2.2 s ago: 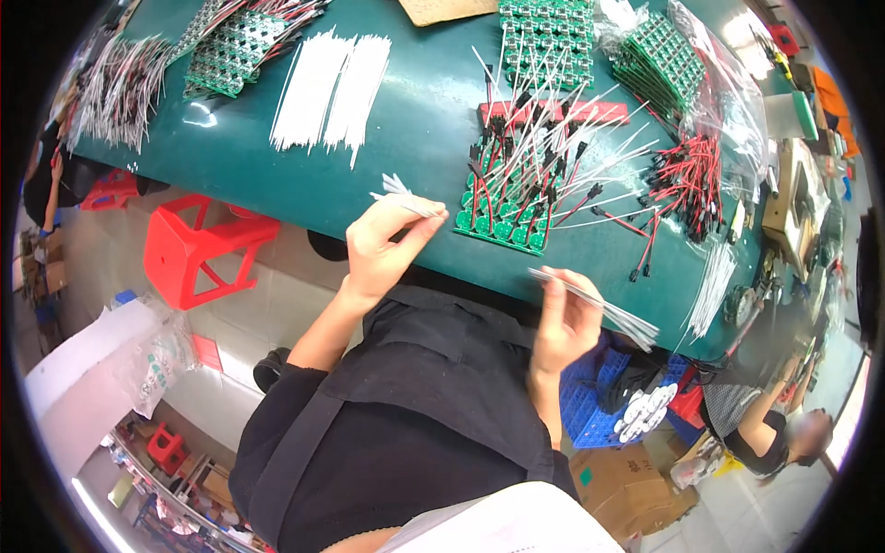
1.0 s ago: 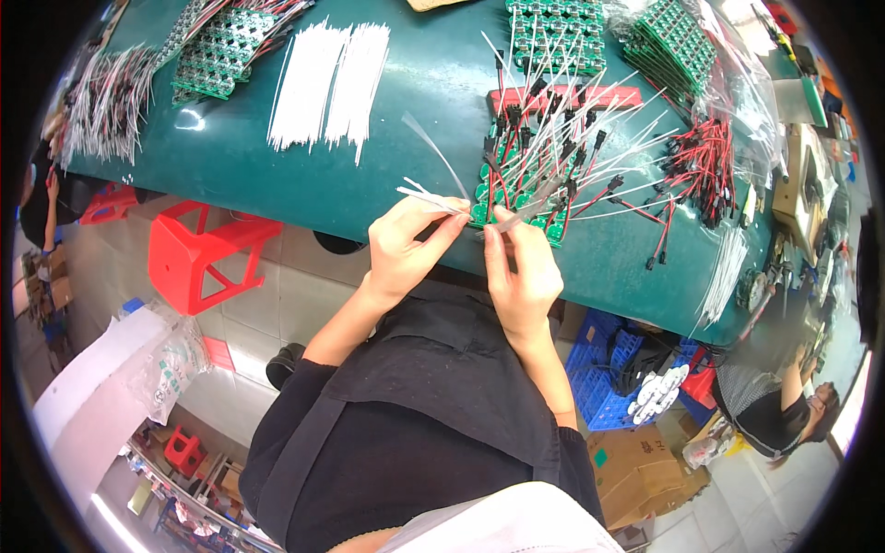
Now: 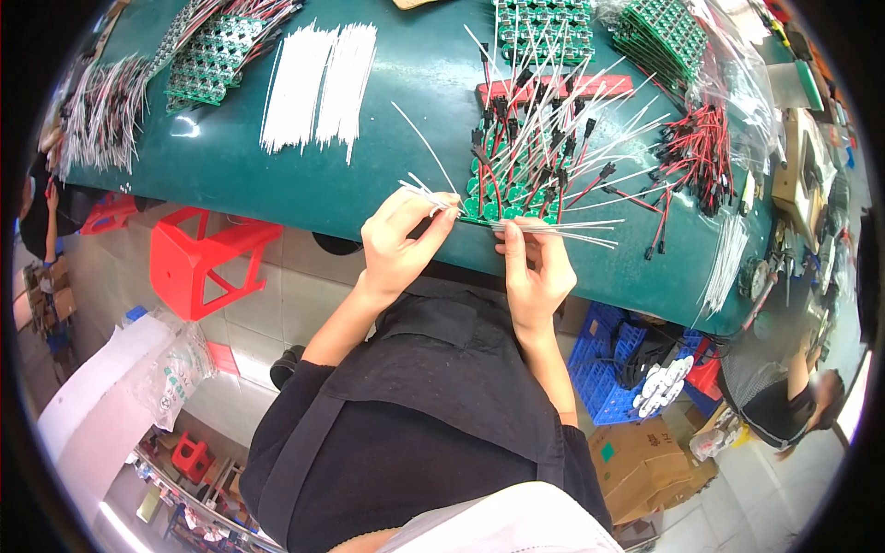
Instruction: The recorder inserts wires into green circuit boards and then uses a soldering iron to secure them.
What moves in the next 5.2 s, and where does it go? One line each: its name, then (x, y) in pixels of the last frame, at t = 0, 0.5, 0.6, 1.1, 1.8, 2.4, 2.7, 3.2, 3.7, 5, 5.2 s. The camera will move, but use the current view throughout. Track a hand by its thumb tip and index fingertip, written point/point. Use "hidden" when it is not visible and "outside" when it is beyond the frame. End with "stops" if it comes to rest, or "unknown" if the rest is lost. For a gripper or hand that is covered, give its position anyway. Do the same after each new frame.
bunch of white wires: (429, 194) (427, 191) (430, 192) (444, 194) (449, 218) (444, 212) (474, 212) (467, 223) (494, 212) (516, 223) (519, 213)
bunch of white wires: (557, 229) (558, 231) (558, 231) (555, 227) (536, 221) (573, 237) (565, 229) (554, 227) (577, 252) (573, 238) (603, 248)

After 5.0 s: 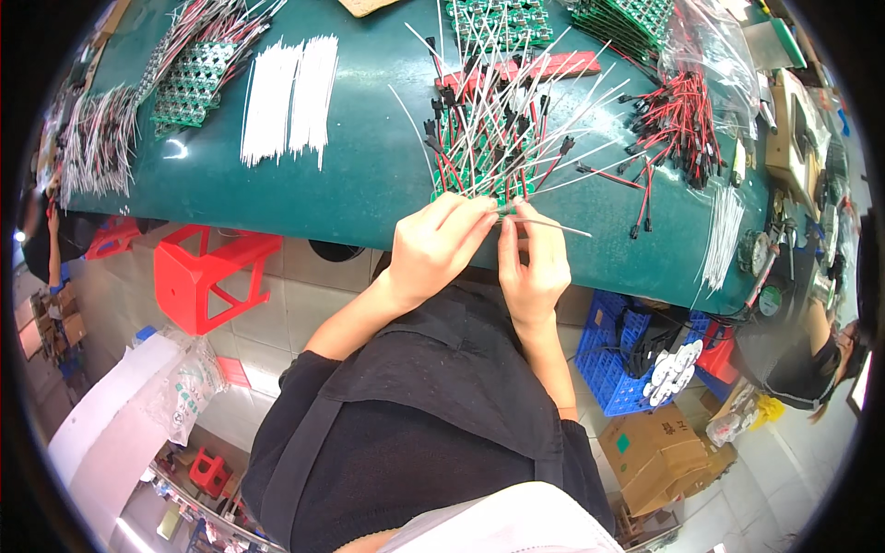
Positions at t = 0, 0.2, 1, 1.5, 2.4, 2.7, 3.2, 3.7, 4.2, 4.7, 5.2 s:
bunch of white wires: (549, 223) (581, 230) (564, 220) (580, 217) (613, 230) (710, 243) hidden hidden hidden hidden hidden
brown fiberboard sheet: (366, 6) (366, 6) (366, 6) (366, 6) (366, 6) (366, 6) (366, 6) outside (147, 59) (133, 145) (139, 140)
bare green circuit board panel: (499, 19) (499, 19) (499, 19) (499, 19) (499, 19) (499, 19) (499, 19) (499, 19) (499, 19) (482, 14) outside
left hand: (488, 217)/(486, 204) (489, 217)/(490, 198) (502, 220)/(499, 211) (505, 218)/(502, 209) (509, 218)/(510, 204) (502, 221)/(511, 180) (303, 133)/(281, 88) outside/(349, 7) (154, 144)/(162, 134) (156, 216)/(163, 206) (167, 223)/(174, 211)
right hand: (508, 221)/(518, 209) (529, 220)/(544, 204) (525, 216)/(535, 204) (534, 222)/(556, 199) (571, 230)/(593, 212) (689, 252)/(704, 239) (708, 267)/(720, 260) (718, 241)/(724, 231) (540, 43)/(548, 40) (525, 31)/(530, 34) outside

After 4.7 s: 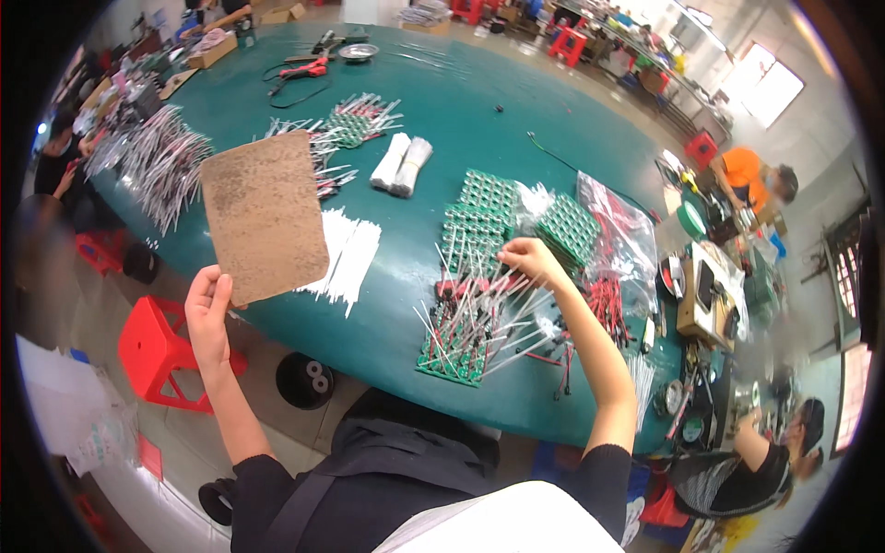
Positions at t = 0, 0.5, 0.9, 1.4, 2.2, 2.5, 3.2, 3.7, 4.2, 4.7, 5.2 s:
green circuit board panel with wires: (459, 336) (459, 336) (459, 336) (459, 336) (457, 331) (447, 323) (429, 343) (432, 347) (443, 353) (432, 357) (437, 345)
brown fiberboard sheet: (264, 217) (281, 222) (430, 361) (512, 399) (454, 339) (443, 331) (423, 355) (429, 356) (433, 355) (434, 365) (439, 356)
bare green circuit board panel: (473, 239) (490, 203) stops
left hand: (222, 274)/(228, 271) (236, 285)/(242, 282) (347, 368)/(345, 361) (441, 416)/(442, 401) (420, 326)/(421, 319) (404, 320)/(408, 319) (404, 385)/(419, 371) (415, 386)/(426, 380) (416, 385)/(456, 345) (446, 393)/(447, 342) (454, 385)/(449, 341)
right hand: (497, 254)/(500, 256) (519, 203)/(521, 212) (554, 391)/(556, 312) (557, 406)/(550, 405) (493, 339)/(492, 333) (488, 328)/(476, 319) (477, 336)/(463, 326) (490, 346)/(465, 338) (501, 319)/(462, 309) (400, 312)/(390, 313) (466, 288)/(458, 267)

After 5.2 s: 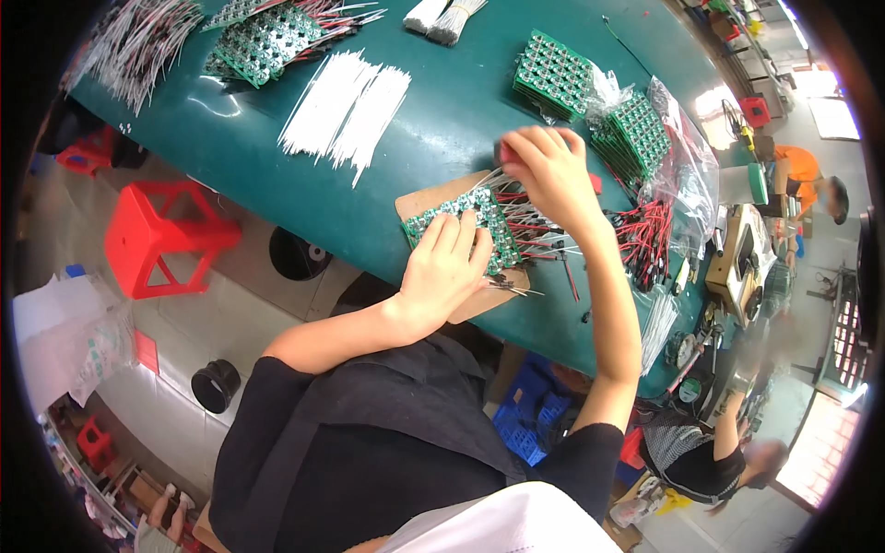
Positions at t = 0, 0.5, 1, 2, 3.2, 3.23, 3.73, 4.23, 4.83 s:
long red bar: (548, 166) (563, 211) (551, 211) stops
gray and red soldering iron: hidden hidden (677, 381) (680, 387) (521, 354) (521, 354) (523, 353) (525, 358) (531, 345)
thin solder wire: hidden hidden hidden hidden (429, 308) (429, 308) (429, 308) (436, 302) (448, 295)
left hand: (474, 282)/(480, 230) (473, 281)/(481, 231) (445, 262)/(447, 209) (203, 193)/(205, 189) (418, 310)/(416, 305) (419, 310)/(416, 305) (417, 308)/(414, 304) (427, 304)/(424, 298) (439, 297)/(437, 293)
right hand: (510, 168)/(506, 140) (540, 252)/(536, 210) (680, 385)/(682, 372) (688, 390)/(686, 389) (501, 344)/(502, 332) (501, 344)/(501, 332) (499, 343)/(500, 330) (505, 353)/(507, 339) (510, 339)/(513, 326)

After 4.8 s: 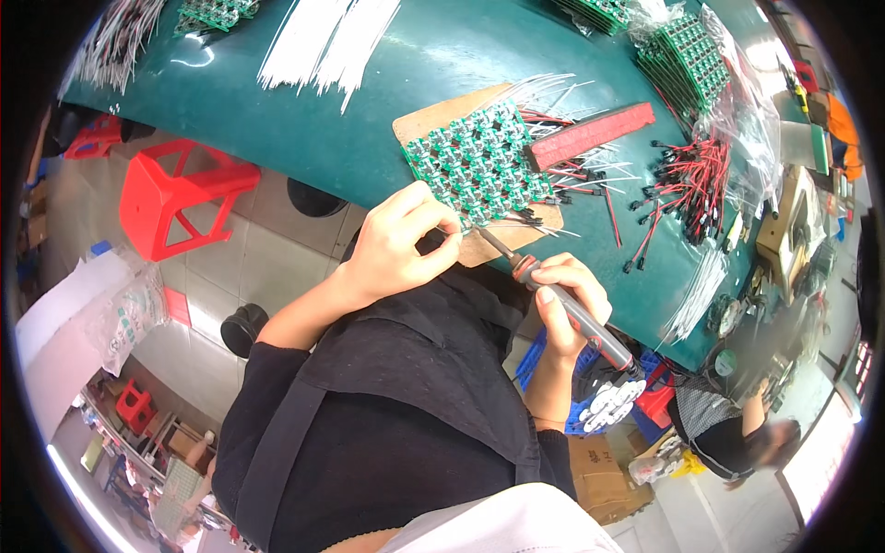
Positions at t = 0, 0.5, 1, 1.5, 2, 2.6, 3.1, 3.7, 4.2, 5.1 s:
gray and red soldering iron: (560, 297) (576, 299) (567, 301) (576, 291) (595, 292) (597, 281) (609, 217) (606, 299) (566, 311) (606, 279)
thin solder wire: (463, 231) (483, 223) (463, 214) (485, 221) (503, 216) (520, 209) hidden hidden (504, 210) (527, 201)
left hand: (454, 234)/(449, 229) (468, 228)/(465, 223) (448, 212)/(446, 207) (474, 221)/(472, 218) (485, 221)/(485, 212) (494, 212)/(499, 205) (475, 222)/(456, 207) (495, 191)/(491, 183) (489, 207)/(489, 200) (513, 202)/(513, 198)
right hand: (535, 288)/(540, 272) (555, 290)/(561, 272) (542, 289)/(545, 274) (551, 281)/(557, 265) (575, 287)/(581, 268) (573, 272)/(577, 256) (628, 254)/(628, 222) (599, 284)/(608, 274) (547, 285)/(561, 280) (577, 260)/(587, 250)

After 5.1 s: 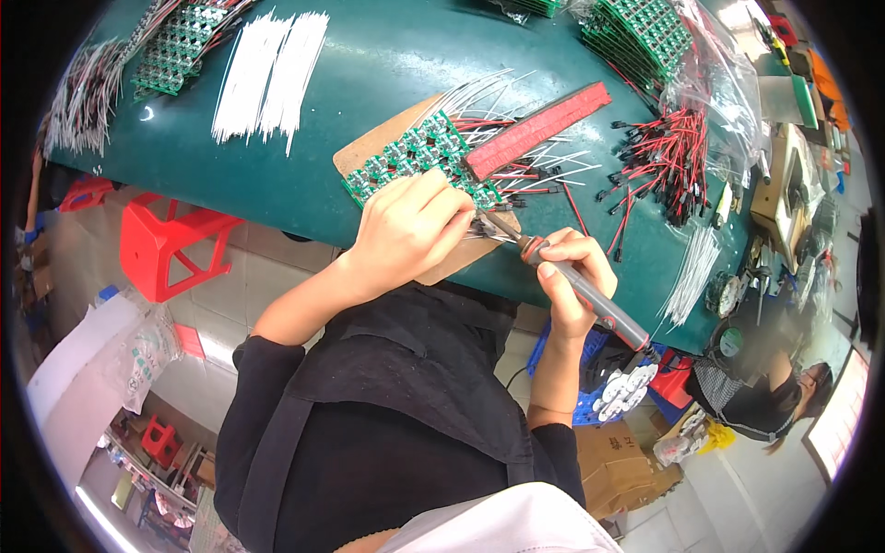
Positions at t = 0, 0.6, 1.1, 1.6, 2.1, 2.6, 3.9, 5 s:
gray and red soldering iron: (571, 279) (539, 313) (514, 309) (497, 318) (489, 335) (468, 334) (434, 351) (456, 345)
thin solder wire: (477, 210) (470, 199) (471, 194) (451, 208) (436, 221) (438, 224) (402, 247) (395, 245)
left hand: (463, 213)/(460, 210) (452, 200)/(448, 195) (460, 200)/(456, 193) (440, 214)/(436, 207) (425, 222)/(422, 216) (425, 230)/(421, 225) (392, 250)/(387, 244) (388, 248)/(380, 245)
right hand: (537, 263)/(547, 251) (517, 280)/(531, 277) (497, 272)/(510, 267) (480, 285)/(492, 283) (473, 301)/(487, 299) (452, 297)/(463, 298) (422, 321)/(434, 321) (439, 315)/(447, 311)

